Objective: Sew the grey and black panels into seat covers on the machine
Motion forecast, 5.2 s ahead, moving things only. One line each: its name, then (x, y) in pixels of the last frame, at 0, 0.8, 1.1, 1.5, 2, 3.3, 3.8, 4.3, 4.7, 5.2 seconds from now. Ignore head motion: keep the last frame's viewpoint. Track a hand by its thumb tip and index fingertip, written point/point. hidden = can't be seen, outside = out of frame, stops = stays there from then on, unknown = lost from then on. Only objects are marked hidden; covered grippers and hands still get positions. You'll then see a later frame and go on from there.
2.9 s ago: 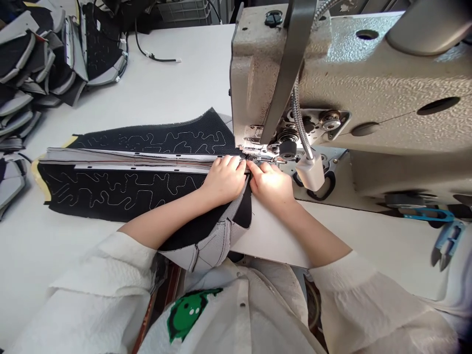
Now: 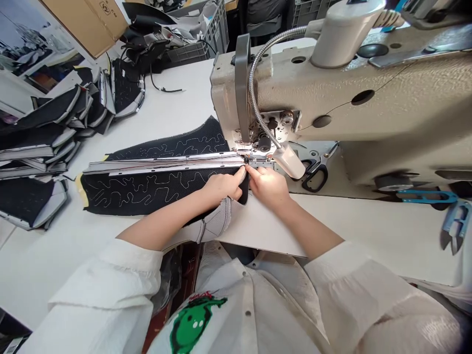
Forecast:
black and grey seat cover with orange stripe: (176, 173) (183, 167) (184, 164) (186, 160) (185, 157) (176, 157) (178, 171) (173, 170) (175, 168) (168, 183)
left hand: (236, 189)/(242, 168) (232, 191)/(244, 168) (222, 186)/(241, 172) (228, 186)/(244, 169) (228, 178)/(244, 165) (216, 174)/(230, 165) (218, 178)/(237, 176) (227, 171)/(243, 166) (226, 167)/(243, 161) (229, 166)/(236, 163)
right hand: (254, 177)/(247, 168) (248, 216)/(235, 206) (231, 245)/(222, 220) (239, 213)/(227, 203) (220, 218)/(226, 185) (222, 200)/(223, 183) (217, 208)/(220, 187) (218, 202)/(218, 184) (220, 199)/(217, 189) (220, 197)/(219, 197)

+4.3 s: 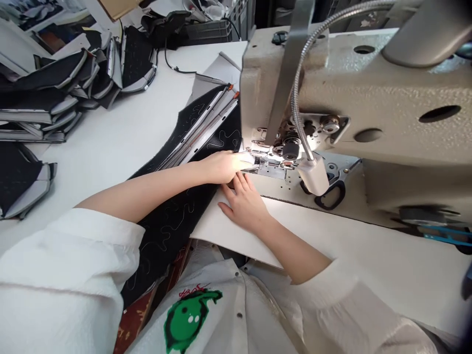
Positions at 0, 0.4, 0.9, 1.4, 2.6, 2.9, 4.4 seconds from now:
black and grey seat cover with orange stripe: (177, 160) (179, 158) (169, 174) (152, 182) (46, 155) (125, 210) (171, 182)
left hand: (234, 170)/(253, 167) (235, 166)/(253, 161) (237, 165)/(246, 163) (227, 164)/(225, 171) outside (181, 216)/(189, 213) (55, 170)/(49, 169)
right hand: (220, 202)/(222, 182) (222, 199)/(221, 188) (223, 198)/(222, 197) (225, 200)/(220, 198) (209, 189)/(202, 187) (208, 195)/(190, 191) (215, 181)/(180, 170)

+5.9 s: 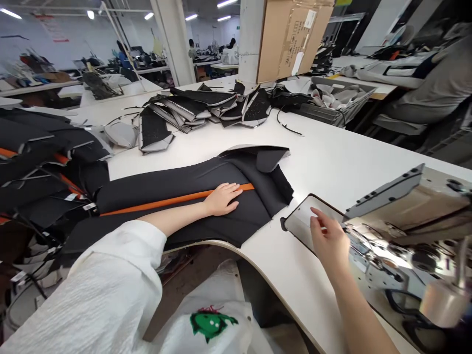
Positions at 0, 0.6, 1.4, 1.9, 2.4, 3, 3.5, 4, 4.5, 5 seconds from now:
black and grey seat cover with orange stripe: (195, 195) (202, 218) (201, 204) (257, 217) (258, 207) (261, 197) (260, 196) (263, 206) (269, 204) (267, 200)
left hand: (237, 203)/(242, 192) (233, 201)/(238, 190) (235, 195)/(235, 181) unknown

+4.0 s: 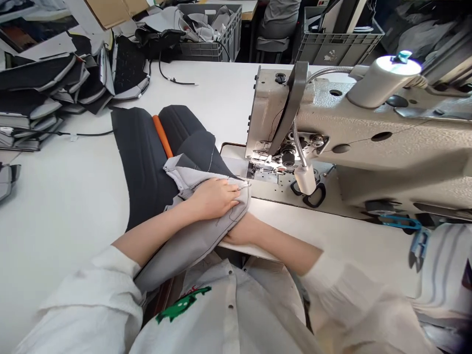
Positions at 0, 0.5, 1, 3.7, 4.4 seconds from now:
black and grey seat cover with orange stripe: (176, 182) (184, 175) (182, 171) (221, 183) (184, 172)
long white strip with black edge: hidden hidden hidden outside (239, 245)
left hand: (238, 201)/(239, 194) (240, 190)/(246, 180) (242, 182)/(248, 174) (244, 195)/(266, 190) (243, 189)/(245, 184)

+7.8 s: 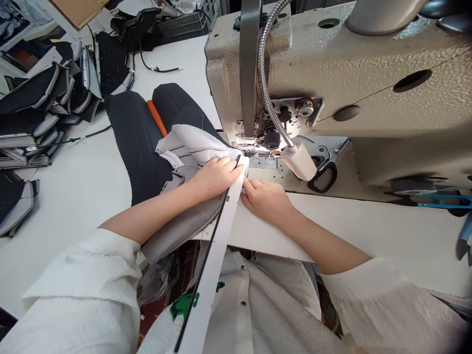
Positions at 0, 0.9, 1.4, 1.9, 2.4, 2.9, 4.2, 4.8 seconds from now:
black and grey seat cover with orange stripe: (170, 162) (169, 162) (169, 156) (169, 158) (167, 158) (162, 155) (167, 157) (163, 148)
long white strip with black edge: (217, 251) (235, 251) (237, 239) (225, 232) (230, 206) (224, 199) (243, 173) (244, 168)
left hand: (234, 173)/(237, 170) (240, 176)/(243, 161) (236, 182)/(245, 167) (236, 181)/(243, 169) (240, 176)/(244, 165) (235, 196)/(241, 178) (238, 199)/(243, 181) (242, 180)/(245, 167)
right hand: (243, 192)/(243, 179) (247, 192)/(249, 192) (252, 187)/(250, 183) (246, 181)/(247, 182) (238, 205)/(236, 204) (180, 232)/(174, 218) (237, 222)/(234, 210) (247, 200)/(240, 189)

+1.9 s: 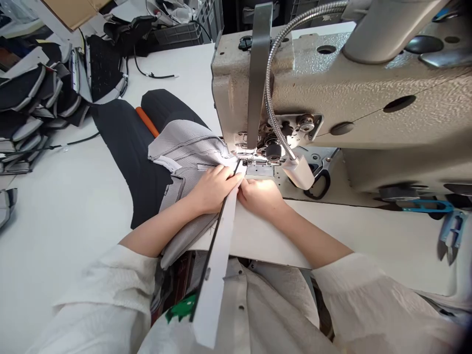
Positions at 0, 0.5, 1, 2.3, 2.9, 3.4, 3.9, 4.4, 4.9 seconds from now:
black and grey seat cover with orange stripe: (166, 165) (164, 166) (159, 162) (164, 165) (159, 156) (157, 146) (162, 140) (162, 129) (167, 116)
long white strip with black edge: (223, 241) (228, 213) (223, 207) (241, 181) (242, 175) (240, 174) (242, 171) (241, 169) hidden
left hand: (235, 188)/(240, 176) (238, 184)/(241, 173) (234, 204)/(240, 186) (237, 207)/(241, 188) (240, 187)/(242, 174) (235, 189)/(237, 190) (237, 180)/(237, 184) (234, 174)/(237, 176) (236, 159)/(237, 161)
right hand: (244, 188)/(244, 188) (237, 213)/(235, 212) (176, 242)/(170, 227) (236, 230)/(233, 218) (245, 208)/(238, 196) (240, 211)/(236, 198) (244, 203)/(239, 190) (245, 194)/(241, 184) (245, 192)/(240, 183)

